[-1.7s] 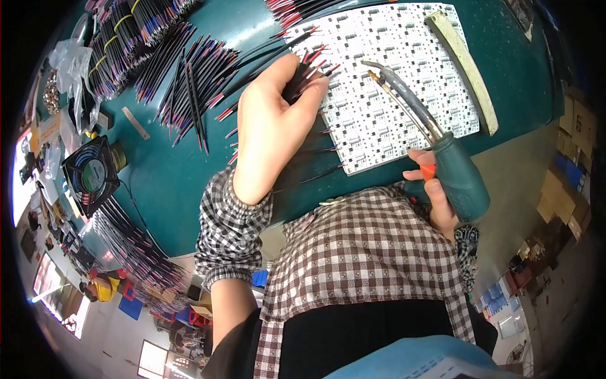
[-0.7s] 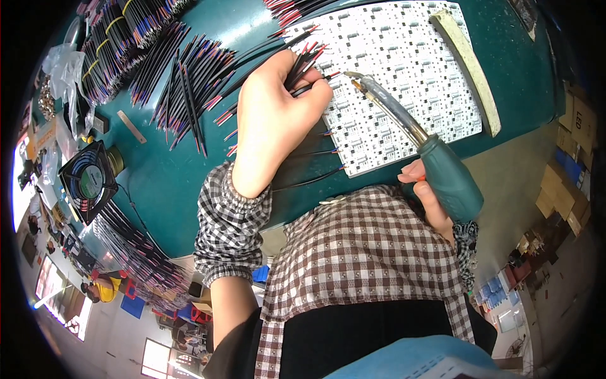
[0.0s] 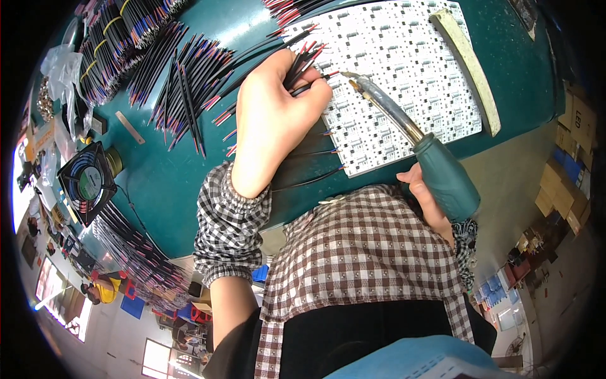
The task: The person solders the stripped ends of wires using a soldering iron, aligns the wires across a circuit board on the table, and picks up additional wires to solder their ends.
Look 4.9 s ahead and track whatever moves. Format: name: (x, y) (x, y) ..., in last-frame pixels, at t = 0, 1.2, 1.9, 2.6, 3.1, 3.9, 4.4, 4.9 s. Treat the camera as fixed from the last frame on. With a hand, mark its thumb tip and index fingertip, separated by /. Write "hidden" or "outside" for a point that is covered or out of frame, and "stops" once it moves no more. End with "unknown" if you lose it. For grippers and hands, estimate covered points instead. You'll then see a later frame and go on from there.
green soldering gun: (432, 152) (435, 149) (442, 148) (437, 145) (435, 144) (447, 153) (447, 169) (443, 169)
handful of black wires with red tips: (297, 71) (304, 82) (305, 83) (309, 88) (304, 85) (292, 86) (301, 103) (305, 94)
left hand: (315, 84)/(306, 81) (320, 85)/(304, 88) (323, 86)/(305, 89) (326, 85)/(305, 88) (324, 85)/(307, 85) (313, 76)/(308, 77) (322, 103)/(312, 99) (323, 97)/(313, 98)
right hand: (400, 185)/(418, 151) (403, 181)/(421, 143) (423, 178)/(415, 151) (404, 178)/(416, 145) (403, 178)/(417, 144) (428, 183)/(419, 155) (428, 202)/(420, 167) (426, 200)/(419, 168)

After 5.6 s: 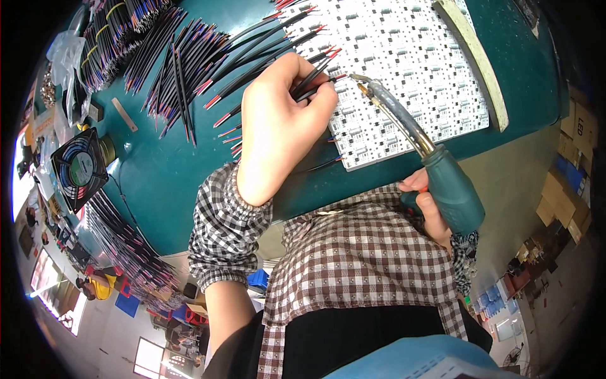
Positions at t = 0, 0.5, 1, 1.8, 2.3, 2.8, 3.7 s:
handful of black wires with red tips: (304, 84) (304, 83) (307, 88) (306, 87) (307, 86) (314, 93) (310, 89)
right hand: (420, 194)/(416, 178) (417, 196)/(413, 178) (423, 200)/(413, 174) (419, 189)/(412, 170) (409, 194)/(427, 150) (426, 188)/(416, 162) (411, 186)/(414, 161)

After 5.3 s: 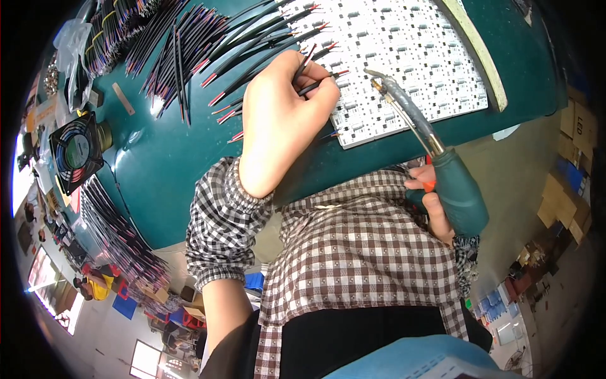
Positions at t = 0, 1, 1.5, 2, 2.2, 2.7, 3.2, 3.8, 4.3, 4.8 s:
handful of black wires with red tips: (302, 82) (300, 81) (302, 83) (310, 88) (309, 89) (309, 89) (310, 88) (317, 93) (317, 90) (315, 79)
left hand: (324, 83)/(316, 80) (324, 82)/(314, 79) (326, 83)/(316, 81) (332, 86)/(320, 85) (331, 87)/(319, 86) (332, 86)/(319, 85) (331, 86)/(319, 84) (337, 87)/(322, 85) (334, 82)/(320, 83) unknown
right hand: (430, 196)/(425, 163) (416, 188)/(414, 178) (410, 196)/(426, 153) (421, 192)/(423, 160) unknown

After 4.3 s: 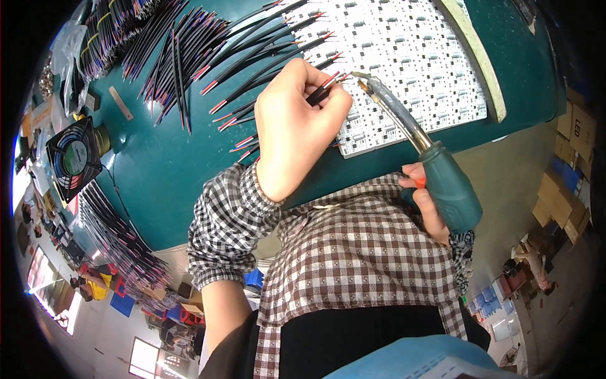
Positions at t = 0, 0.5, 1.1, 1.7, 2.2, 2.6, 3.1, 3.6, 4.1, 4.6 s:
green soldering gun: (437, 159) (439, 163) (454, 164) (452, 165) (442, 166) (441, 167) (438, 161) (447, 166) (442, 167) (441, 167)
handful of black wires with red tips: (316, 96) (315, 86) (313, 71) (315, 86) (313, 87) (314, 89) (311, 84) (317, 94) (320, 96) (322, 98)
right hand: (411, 192)/(416, 161) (401, 198)/(425, 154) (418, 201)/(430, 160) (417, 202)/(432, 161) (408, 199)/(423, 167) (408, 197)/(423, 171) (404, 196)/(421, 162) (408, 204)/(424, 168) stops

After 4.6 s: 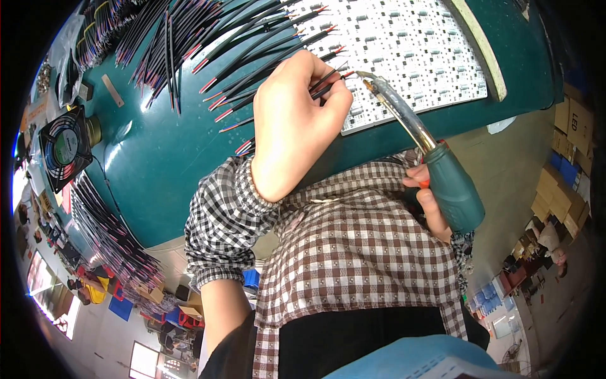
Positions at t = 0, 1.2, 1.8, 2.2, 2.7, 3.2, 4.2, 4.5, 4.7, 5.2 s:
green soldering gun: (441, 160) (414, 168) (535, 167) (459, 164) (443, 176) (439, 175) (439, 172) (445, 176) (446, 176) (464, 183)
handful of black wires with red tips: (318, 89) (284, 111) (282, 98) (315, 108) (326, 110) (327, 109) (325, 104) (325, 104) (325, 104) (323, 112)
left hand: (336, 87)/(324, 82) (308, 106)/(299, 109) (307, 95)/(298, 99) (330, 104)/(319, 103) (341, 108)/(326, 107) (342, 106)/(327, 106) (341, 102)/(326, 100) unknown
right hand: (408, 193)/(425, 159) (399, 196)/(423, 164) (517, 202)/(515, 164) (441, 195)/(438, 154) (410, 211)/(432, 166) (404, 210)/(428, 168) (402, 206)/(423, 171) (407, 211)/(430, 166) (411, 212)/(428, 169) (446, 216)/(440, 175)

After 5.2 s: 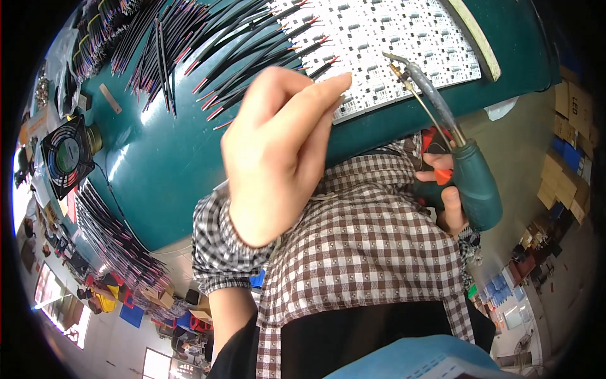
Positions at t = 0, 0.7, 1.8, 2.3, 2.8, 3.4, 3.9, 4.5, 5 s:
green soldering gun: (466, 155) (457, 164) (444, 164) (443, 165) (451, 167) (445, 165) (443, 165) (451, 166) (444, 164)
handful of black wires with red tips: (310, 93) (309, 105) hidden (316, 99) (320, 104) (321, 103) (321, 103) (321, 103) (327, 106)
left hand: (326, 104)/(336, 88) (325, 97)/(324, 95) unknown
right hand: (450, 191)/(440, 150) (430, 205)/(435, 157) (413, 201)/(427, 166) (413, 198)/(427, 163) (437, 206)/(429, 175) (411, 203)/(425, 164) (409, 201)/(420, 172) (415, 205)/(429, 159) (409, 202)/(428, 155)

